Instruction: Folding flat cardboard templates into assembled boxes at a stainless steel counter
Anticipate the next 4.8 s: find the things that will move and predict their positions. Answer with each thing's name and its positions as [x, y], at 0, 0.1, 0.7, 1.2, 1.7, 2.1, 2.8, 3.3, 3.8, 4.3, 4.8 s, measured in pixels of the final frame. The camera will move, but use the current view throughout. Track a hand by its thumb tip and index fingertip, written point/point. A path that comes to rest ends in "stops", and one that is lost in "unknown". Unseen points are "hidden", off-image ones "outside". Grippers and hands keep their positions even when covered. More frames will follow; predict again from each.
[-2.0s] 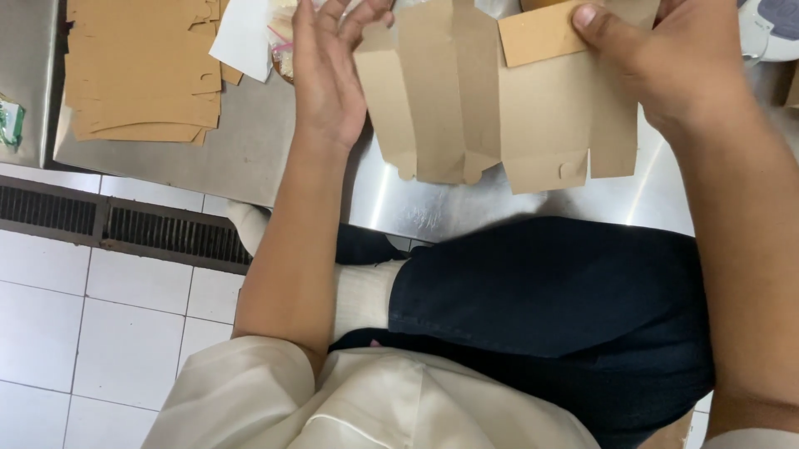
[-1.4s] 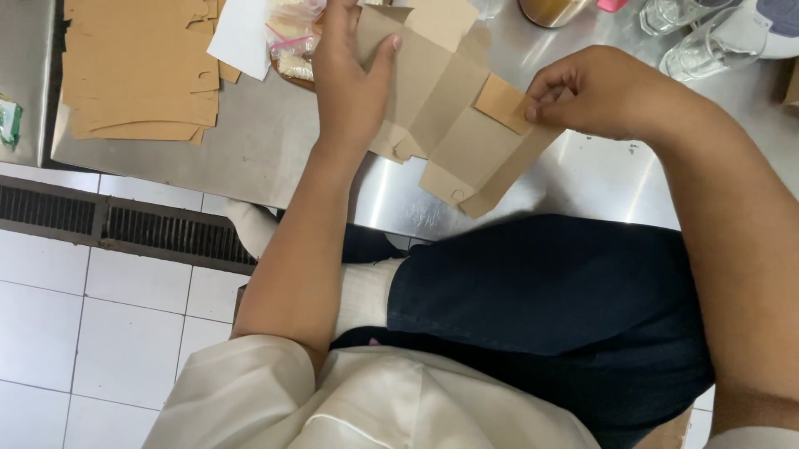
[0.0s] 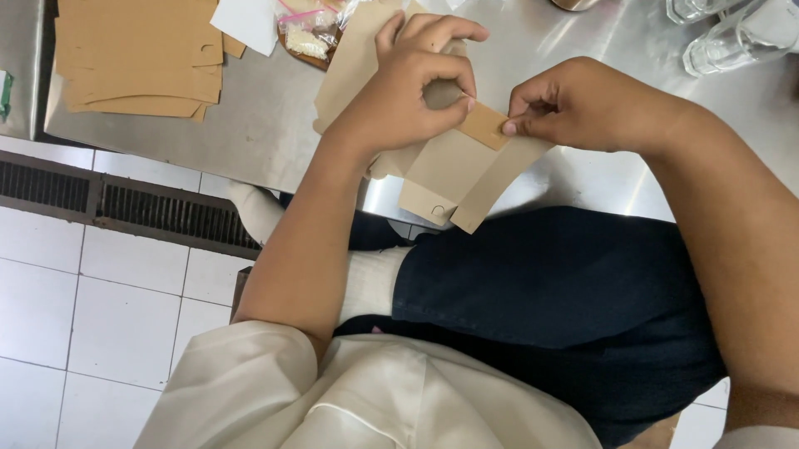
brown cardboard box template: [434, 125] [436, 125] [430, 127] [444, 127] [456, 127] [454, 129] [452, 127] [454, 127] [456, 126] [452, 121] [450, 119]
left hand: [470, 102]/[460, 112] [474, 102]/[463, 112] [473, 98]/[466, 108] [492, 108]/[480, 118] [479, 81]/[495, 32] [482, 91]/[475, 73] [488, 81]/[490, 76] [493, 83]/[496, 78] [487, 78]/[491, 74] [478, 70]/[484, 65] [472, 62]/[477, 55]
right hand: [509, 128]/[515, 148] [511, 125]/[526, 147] [506, 129]/[532, 151] [492, 128]/[537, 146] [499, 118]/[549, 139] [502, 128]/[534, 140] [490, 122]/[538, 128] [492, 123]/[524, 121] [489, 112]/[519, 122] [503, 126]/[544, 141] [504, 127]/[543, 141]

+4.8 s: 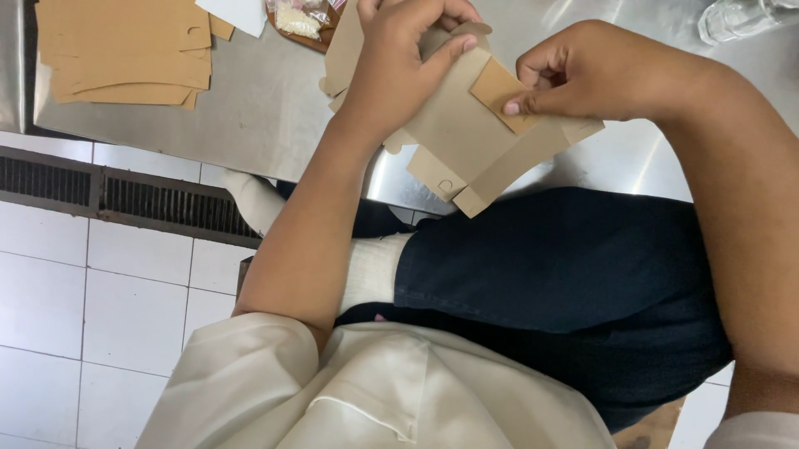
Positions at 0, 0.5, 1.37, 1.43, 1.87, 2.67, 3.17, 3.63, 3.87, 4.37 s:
brown cardboard box template: [449, 97] [451, 94] [454, 97] [454, 98] [459, 101] [461, 44] [520, 77] [508, 74] [509, 57] [507, 19]
left hand: [471, 34]/[477, 27] [470, 31]/[471, 24] [480, 40]/[486, 34] [481, 41]/[487, 36] [487, 47]/[493, 40] outside [463, 39]/outside [468, 2]/[476, 23] outside/[447, 4] outside
right hand: [507, 105]/[548, 118] [515, 93]/[568, 116] [503, 85]/[549, 102] [502, 88]/[539, 97] [492, 67]/[544, 90] [569, 33]/outside outside outside outside outside

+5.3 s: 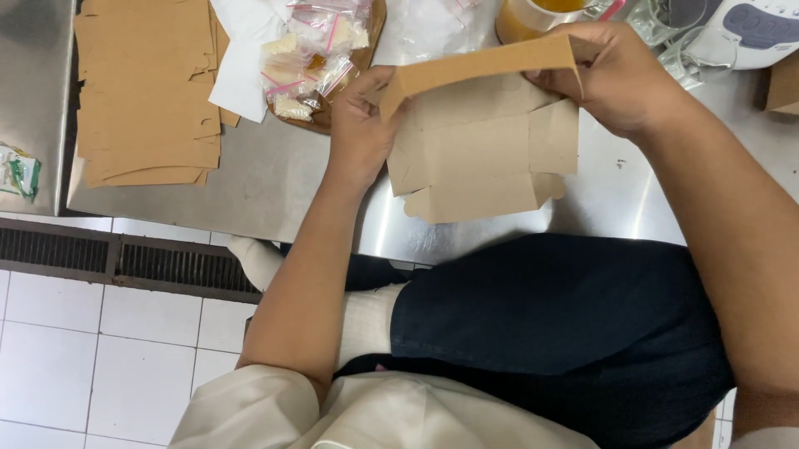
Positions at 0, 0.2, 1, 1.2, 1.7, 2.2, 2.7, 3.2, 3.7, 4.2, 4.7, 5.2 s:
brown cardboard box template: [481, 118] [480, 126] [469, 133] [478, 148] [467, 149] [462, 168] [516, 149] [589, 101] [506, 164] [498, 168] [509, 146] [472, 158]
left hand: [418, 90]/[415, 72] [425, 106]/[419, 80] [436, 121]/[410, 64] [446, 130]/[436, 73] [441, 123]/[435, 107] [449, 134]/[449, 114] [444, 108]/[406, 58] [567, 280]/[580, 196] [547, 248]/[553, 257] [534, 200]/[544, 157] [556, 170]/[554, 119] [522, 178]/[520, 124]
right hand: [527, 75]/[520, 58] [528, 76]/[520, 64] [572, 71]/[525, 54] [527, 116]/[510, 112] [505, 146]/[509, 165] [520, 198]/[535, 223] [581, 198]/[611, 253] [663, 166]/[625, 177] [558, 193]/[563, 174] [606, 171]/[615, 149] [634, 218]/[617, 196] [516, 264]/[520, 198]

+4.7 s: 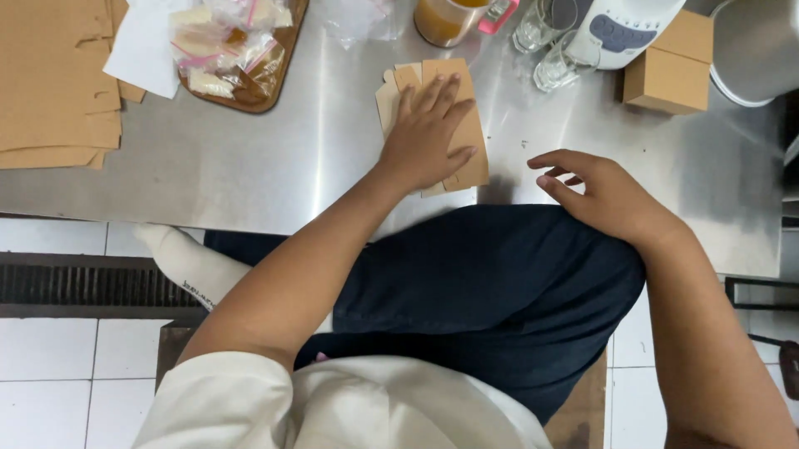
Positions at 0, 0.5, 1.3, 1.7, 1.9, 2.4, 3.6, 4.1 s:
brown cardboard box template: [434, 127] [402, 138] [398, 130] stops
left hand: [476, 149]/[472, 104] [448, 156]/[443, 106] [441, 153]/[436, 103] [441, 152]/[436, 102] [442, 152]/[436, 102] [441, 153]/[436, 102] [444, 158]/[430, 86] [450, 160]/[433, 90]
right hand: [541, 183]/[527, 168] [447, 234]/[447, 174] [435, 231]/[448, 168] [434, 232]/[449, 167] [432, 232]/[449, 167] [428, 225]/[442, 160] [407, 174]/[428, 91] [408, 180]/[431, 99]

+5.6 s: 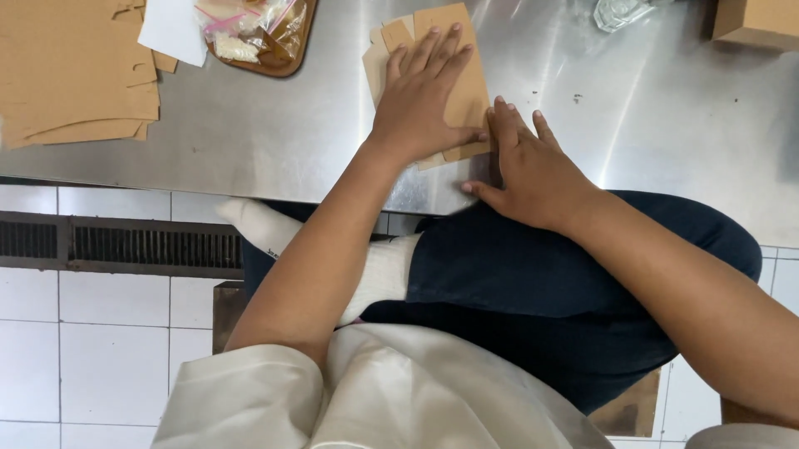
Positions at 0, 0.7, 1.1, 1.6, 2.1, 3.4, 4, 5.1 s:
left hand: [488, 134]/[470, 47] [489, 132]/[469, 49] [487, 130]/[470, 52] [483, 126]/[465, 31] [473, 124]/[461, 32] [483, 116]/[468, 50] [479, 122]/[469, 51] [485, 125]/[468, 40]
right hand: [464, 190]/[492, 113] [450, 195]/[485, 100] [442, 164]/[482, 72] [437, 115]/[473, 35] [444, 119]/[481, 42] [464, 189]/[491, 117] [454, 161]/[486, 92] [437, 96]/[468, 30]

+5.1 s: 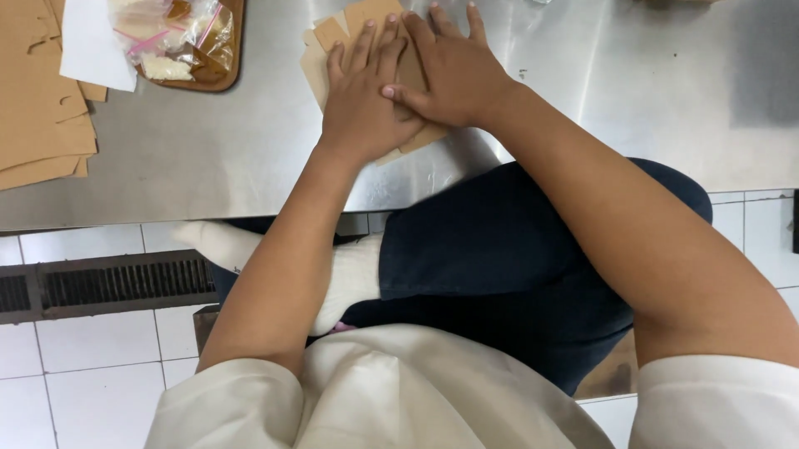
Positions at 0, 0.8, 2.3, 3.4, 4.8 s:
left hand: [436, 111]/[404, 28] [422, 101]/[405, 40] stops
right hand: [381, 89]/[404, 18] [415, 171]/[432, 85] [392, 132]/[418, 50] [398, 140]/[423, 58] [399, 145]/[426, 69]

